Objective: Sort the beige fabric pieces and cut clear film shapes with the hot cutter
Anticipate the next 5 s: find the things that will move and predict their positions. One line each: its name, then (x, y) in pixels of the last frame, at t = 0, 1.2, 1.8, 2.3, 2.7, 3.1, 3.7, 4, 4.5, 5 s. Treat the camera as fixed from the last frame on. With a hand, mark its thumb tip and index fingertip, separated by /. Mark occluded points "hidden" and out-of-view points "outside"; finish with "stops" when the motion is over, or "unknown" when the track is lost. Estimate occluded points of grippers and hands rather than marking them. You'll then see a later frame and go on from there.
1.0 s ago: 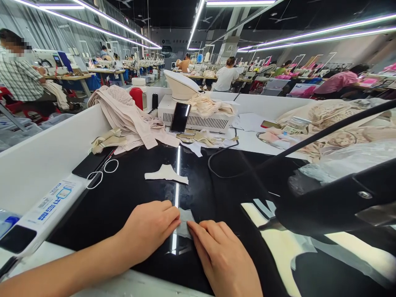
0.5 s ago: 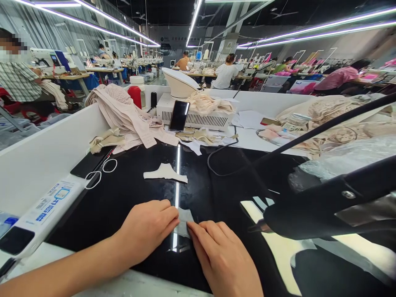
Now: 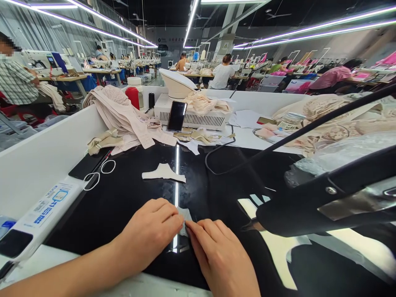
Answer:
black hot cutter: (334, 196) (334, 196) (293, 180) (264, 168) (263, 169) (253, 166) (248, 161) (243, 162) (323, 197) (375, 244)
left hand: (178, 223)/(178, 226) (188, 234)/(187, 229) (188, 243)/(186, 238) (190, 241)/(188, 236) (190, 240)/(188, 235) (190, 241)/(188, 235) (191, 240)/(188, 233) (190, 240)/(188, 231) (187, 243)/(190, 234) (201, 251)/(202, 241)
right hand: (195, 229)/(186, 222) (206, 237)/(194, 225) unknown

